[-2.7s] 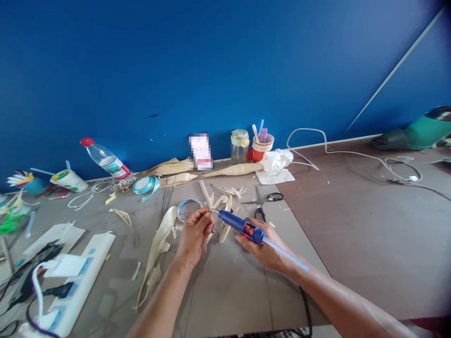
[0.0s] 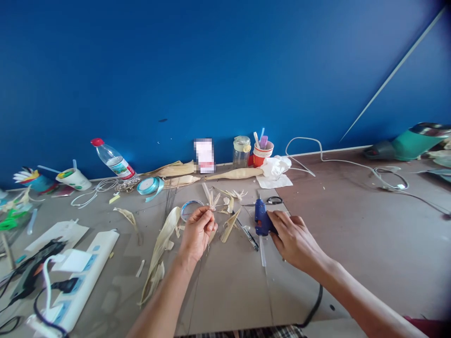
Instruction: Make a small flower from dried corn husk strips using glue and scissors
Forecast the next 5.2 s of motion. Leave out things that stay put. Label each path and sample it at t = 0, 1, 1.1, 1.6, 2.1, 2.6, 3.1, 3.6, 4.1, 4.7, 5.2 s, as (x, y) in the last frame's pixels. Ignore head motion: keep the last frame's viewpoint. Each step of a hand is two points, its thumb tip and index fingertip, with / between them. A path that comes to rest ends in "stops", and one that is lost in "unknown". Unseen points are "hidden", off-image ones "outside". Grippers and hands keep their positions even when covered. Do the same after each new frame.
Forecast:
small corn husk flower on a stem: (213, 204) (218, 206) (219, 207) (221, 207) (222, 206) (221, 206) (220, 207) (222, 208) stops
left hand: (211, 211)/(212, 210) (218, 215)/(216, 214) (219, 215)/(217, 215) (220, 216)/(217, 217) (221, 217)/(218, 215) (219, 216)/(216, 214) (218, 215)/(217, 214) (219, 216)/(218, 215) (218, 214)/(217, 214) (219, 216)/(216, 216) (223, 219)/(219, 222)
right hand: (275, 229)/(265, 213) (222, 209)/(221, 212) (222, 208)/(223, 214) (223, 208)/(227, 214) (224, 208)/(228, 214) (223, 208)/(223, 213) (222, 212)/(221, 212) (224, 206)/(230, 215) (223, 213)/(222, 213) (220, 214)/(223, 215) (221, 217)/(225, 217)

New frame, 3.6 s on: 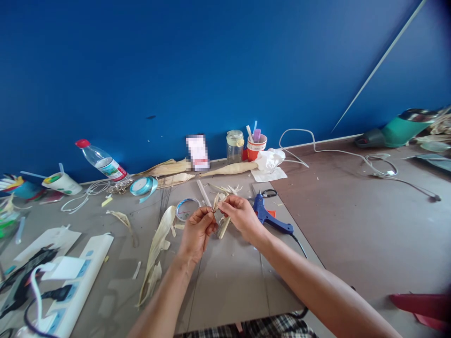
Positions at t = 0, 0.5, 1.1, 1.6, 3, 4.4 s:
small corn husk flower on a stem: (216, 205) (214, 204) (215, 205) (217, 205) (215, 205) (200, 200)
left hand: (213, 213)/(212, 212) (212, 211)/(211, 211) (213, 213)/(211, 213) (217, 216)/(214, 219) (215, 212)/(215, 218) (201, 207)/(203, 209)
right hand: (218, 203)/(224, 211) (217, 210)/(216, 210) (214, 211)/(217, 212) (215, 214)/(219, 214) (213, 209)/(217, 213) (226, 196)/(225, 198)

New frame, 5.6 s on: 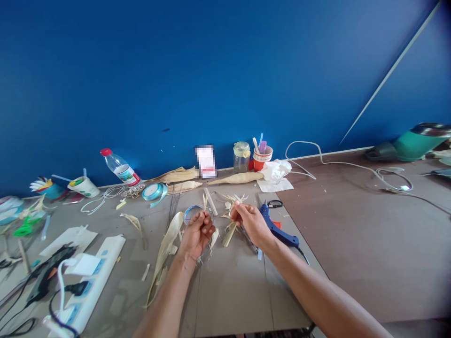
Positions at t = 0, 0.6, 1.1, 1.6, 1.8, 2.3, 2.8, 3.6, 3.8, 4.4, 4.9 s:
small corn husk flower on a stem: (205, 206) (207, 203) (209, 204) (227, 212) (228, 213) (227, 213) (225, 214) (227, 214) (231, 218) (237, 229) (237, 226)
left hand: (207, 211)/(208, 214) (208, 212)/(208, 215) (210, 212)/(208, 217) (223, 223)/(222, 226) (224, 224)/(223, 227) (224, 223)/(225, 222) (221, 222)/(222, 221) (222, 223)/(223, 222) (227, 227)/(228, 226) (234, 236)/(234, 235) (232, 235)/(232, 233)
right hand: (234, 201)/(231, 216) (236, 202)/(235, 204) (236, 204)/(234, 205) (234, 201)/(232, 211) (232, 204)/(233, 212) (231, 205)/(233, 213) (228, 208)/(231, 216) (236, 201)/(230, 203) (232, 209)/(231, 214) (231, 217)/(233, 219) (237, 202)/(239, 206)

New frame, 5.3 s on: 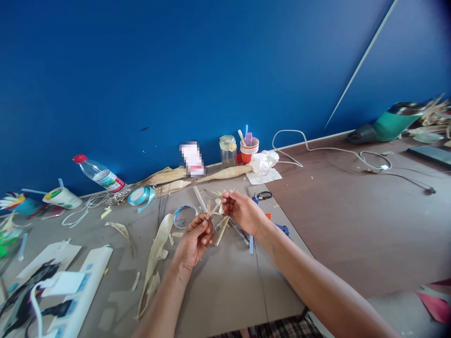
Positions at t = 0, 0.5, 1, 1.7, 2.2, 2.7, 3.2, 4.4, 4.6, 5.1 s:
small corn husk flower on a stem: (211, 210) (207, 208) (195, 205) (197, 206) (200, 208) (196, 207) (196, 209) (190, 213) (187, 212) (180, 214)
left hand: (208, 221)/(209, 219) (204, 219)/(204, 217) (194, 215)/(195, 214) (197, 216)/(197, 213) (202, 218)/(201, 213) (197, 215)/(191, 212) (195, 218)/(197, 216) (186, 213)/(185, 224) (183, 212)/(184, 218) (188, 213)/(182, 216)
right hand: (228, 191)/(226, 197) (228, 194)/(229, 194) (231, 191)/(230, 196) (223, 218)/(219, 218) (223, 219)/(221, 222) (222, 220)/(221, 225) (221, 218)/(221, 223) stops

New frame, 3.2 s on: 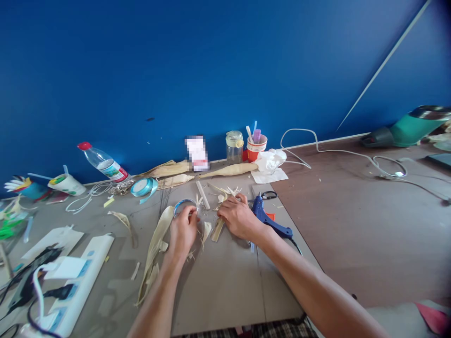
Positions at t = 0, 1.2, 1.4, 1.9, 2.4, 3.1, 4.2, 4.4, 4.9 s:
blue hot glue gun: (264, 215) (264, 215) (264, 215) (264, 215) (264, 215) (264, 215) (275, 211) (275, 210) (273, 206)
small corn husk flower on a stem: (198, 204) (192, 207) (189, 206) (182, 208) stops
folded corn husk piece: (218, 229) (218, 229) (218, 229) (218, 229) (217, 227) (208, 210) (193, 214) stops
left hand: (197, 213)/(199, 211) (188, 207)/(187, 219) (185, 206)/(186, 213) (191, 207)/(184, 210) (212, 221)/(213, 223) (206, 214)/(203, 215) stops
right hand: (224, 215)/(223, 220) (225, 214)/(222, 219) (224, 214)/(221, 218) (224, 214)/(221, 218) (224, 212)/(222, 218) (239, 191)/(236, 177) (297, 223)/(289, 216) (299, 221)/(289, 213) (244, 226)/(244, 226)

